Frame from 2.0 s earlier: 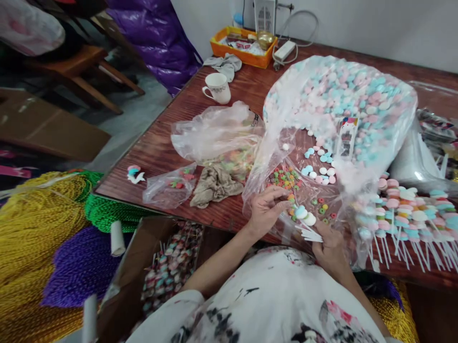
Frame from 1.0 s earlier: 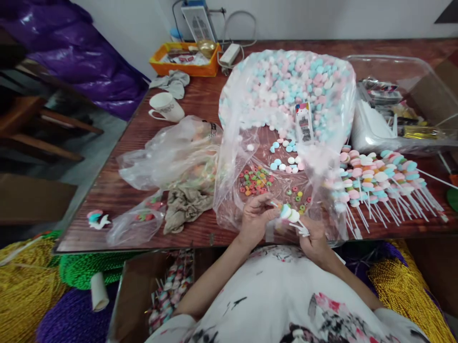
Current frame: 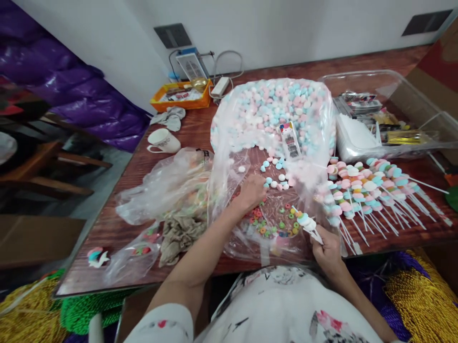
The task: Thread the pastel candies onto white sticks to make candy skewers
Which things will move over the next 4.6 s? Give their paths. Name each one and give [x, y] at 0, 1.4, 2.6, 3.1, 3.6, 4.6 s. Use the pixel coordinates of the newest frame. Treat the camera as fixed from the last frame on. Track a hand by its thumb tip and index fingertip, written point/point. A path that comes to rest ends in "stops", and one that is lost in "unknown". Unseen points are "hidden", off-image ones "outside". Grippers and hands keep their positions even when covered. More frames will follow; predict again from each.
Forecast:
bunch of white sticks: [316, 236] [315, 238] hidden hidden [317, 242] [301, 242]
pastel candy skewer: [306, 222] [305, 221] hidden hidden [300, 220] [293, 229]
orange ring candy: [299, 214] [298, 215] hidden hidden [298, 209] [284, 223]
light blue marshmallow candy: hidden hidden [288, 214] [293, 217] [284, 230] [273, 212]
left hand: [266, 187]/[266, 188] [259, 177]/[264, 177] [286, 209]/[289, 203] [293, 227]/[296, 206] [280, 240]/[292, 219] [273, 219]/[271, 207]

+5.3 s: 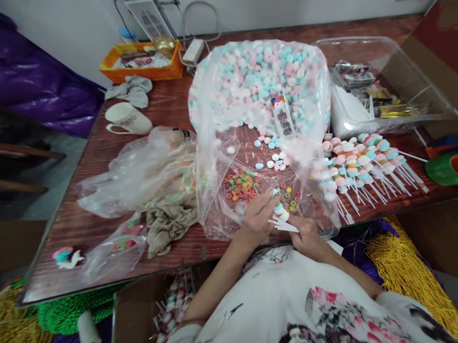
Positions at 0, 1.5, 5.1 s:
bunch of white sticks: [286, 226] [295, 218] [318, 196]
light blue marshmallow candy: [276, 192] [269, 198] hidden
left hand: [275, 212]/[281, 200] [279, 202]/[281, 191] [272, 174]/[281, 175]
right hand: [295, 230]/[282, 229] [294, 221]/[293, 234] [313, 207]/[309, 206]

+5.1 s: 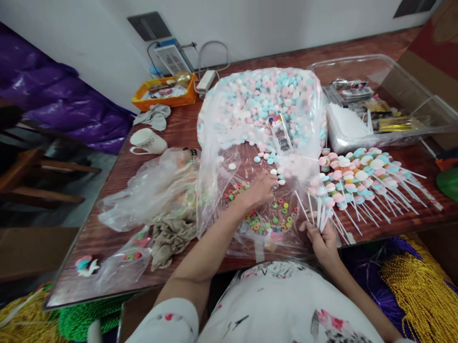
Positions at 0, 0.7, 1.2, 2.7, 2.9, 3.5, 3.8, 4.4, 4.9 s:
bunch of white sticks: [315, 213] [288, 234] [279, 237] [327, 218] [313, 218] [310, 223] [296, 237] [283, 244] [289, 238]
pink and blue marshmallow candy: [273, 172] [259, 210] [259, 213] [313, 205] [303, 210] [301, 214] [288, 223] [276, 228] [280, 226]
yellow ring candy: hidden hidden hidden hidden hidden hidden [252, 206] [257, 218] [261, 218]
left hand: [269, 189]/[279, 190] [261, 218]/[255, 206] [256, 221]/[260, 215] [273, 221]/[276, 208] [285, 208]/[286, 205] [274, 219]/[276, 218] [256, 214]/[252, 208] [258, 224]/[254, 216] [260, 224]/[256, 218]
right hand: [309, 224]/[305, 224] [299, 241]/[284, 227] [296, 246]/[278, 232] [313, 224]/[308, 222] [309, 228]/[304, 228] [309, 234]/[302, 231] [303, 241]/[292, 232] [298, 247]/[283, 238] [295, 244]/[283, 239]

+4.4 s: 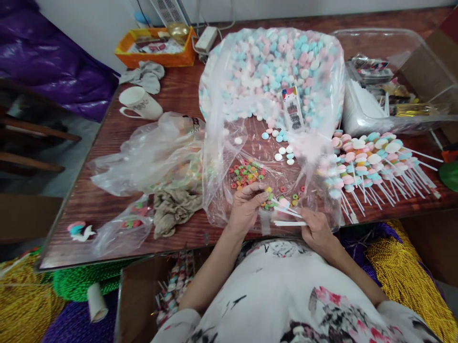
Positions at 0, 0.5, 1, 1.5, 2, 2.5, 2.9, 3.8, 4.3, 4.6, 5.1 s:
bunch of white sticks: [290, 218] [297, 213] [292, 213] [298, 211] [293, 217] [292, 216] [296, 219] [302, 215] [302, 216] [304, 215] [318, 207]
pink and blue marshmallow candy: [283, 204] [287, 202] [285, 202] [288, 199] [285, 203] [285, 203] [287, 205] [292, 203] [292, 202] [296, 205] [306, 205]
yellow ring candy: [269, 191] [272, 191] [272, 193] [269, 192] [273, 196] [275, 199] [278, 202] [285, 201] [285, 202] [294, 201] [305, 200]
left hand: [270, 196]/[265, 189] [271, 197]/[266, 191] [271, 198]/[269, 194] [268, 195]/[265, 190] [272, 197]/[270, 192] [274, 203]/[275, 198] [277, 205]/[275, 201] [283, 204]/[282, 203] [285, 203]/[287, 204] [293, 207]/[296, 207] [299, 197]/[302, 187]
right hand: [304, 222]/[290, 213] [302, 219]/[290, 213] [302, 220]/[289, 212] [300, 216]/[290, 211] [299, 219]/[288, 211] [300, 219]/[288, 212] [299, 218]/[289, 214] [301, 217]/[292, 213] [301, 217]/[292, 213] [302, 217]/[293, 215] [307, 212]/[303, 218]

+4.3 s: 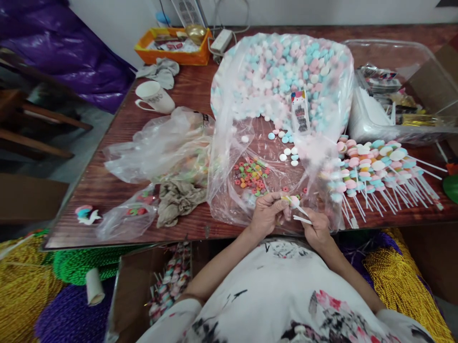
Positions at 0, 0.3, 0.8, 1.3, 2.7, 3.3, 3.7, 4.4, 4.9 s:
bunch of white sticks: [303, 216] [304, 215] [319, 209] [312, 209] [303, 215] [297, 215] [300, 209] [293, 215] [291, 205]
pink and blue marshmallow candy: [294, 202] [298, 205] [307, 206] [301, 206] [296, 206] [291, 209] [291, 207] [286, 207] [282, 202]
yellow ring candy: [288, 200] [296, 201] [306, 201] [300, 201] [293, 203] [287, 205] [289, 204] [283, 202] [279, 197]
white marshmallow candy: hidden hidden [284, 154] [283, 159] [280, 178] [274, 186] [279, 188] [273, 185] [268, 181]
left hand: [288, 201]/[289, 202] [295, 205]/[297, 207] [301, 196]/[305, 187] [283, 160]/[282, 163] [282, 187]/[278, 179] [274, 193]/[272, 186] [276, 194]/[274, 187] [269, 193]/[274, 188] [270, 189]/[267, 178]
right hand: [302, 218]/[293, 213] [303, 217]/[294, 215] [307, 213]/[304, 219] [304, 214]/[302, 222] [300, 217]/[294, 216] [298, 221]/[289, 219] [295, 216]/[291, 223] [291, 219]/[285, 220] [286, 211]/[282, 218]

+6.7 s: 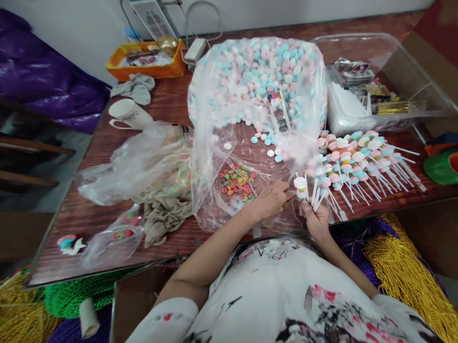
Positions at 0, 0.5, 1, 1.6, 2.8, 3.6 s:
bunch of white sticks: [316, 195] [319, 197] [322, 197] [321, 195] [292, 208] [284, 210]
pink and blue marshmallow candy: [301, 193] [304, 193] [307, 193] [305, 194] [273, 205] [271, 209]
yellow ring candy: [301, 189] [304, 189] [307, 189] [305, 190] [269, 204] [268, 206]
white marshmallow candy: [300, 183] [304, 182] [306, 182] [305, 183] [263, 199] [263, 203]
left hand: [285, 201]/[295, 196] [279, 192]/[282, 190] [290, 201]/[298, 202] [289, 205]/[295, 207] [250, 207]/[251, 197] [252, 202]/[253, 195]
right hand: [304, 202]/[303, 214] [306, 203]/[304, 215] [307, 202]/[306, 216] [305, 204]/[306, 217] [282, 215]/[281, 226] [280, 218]/[280, 229]

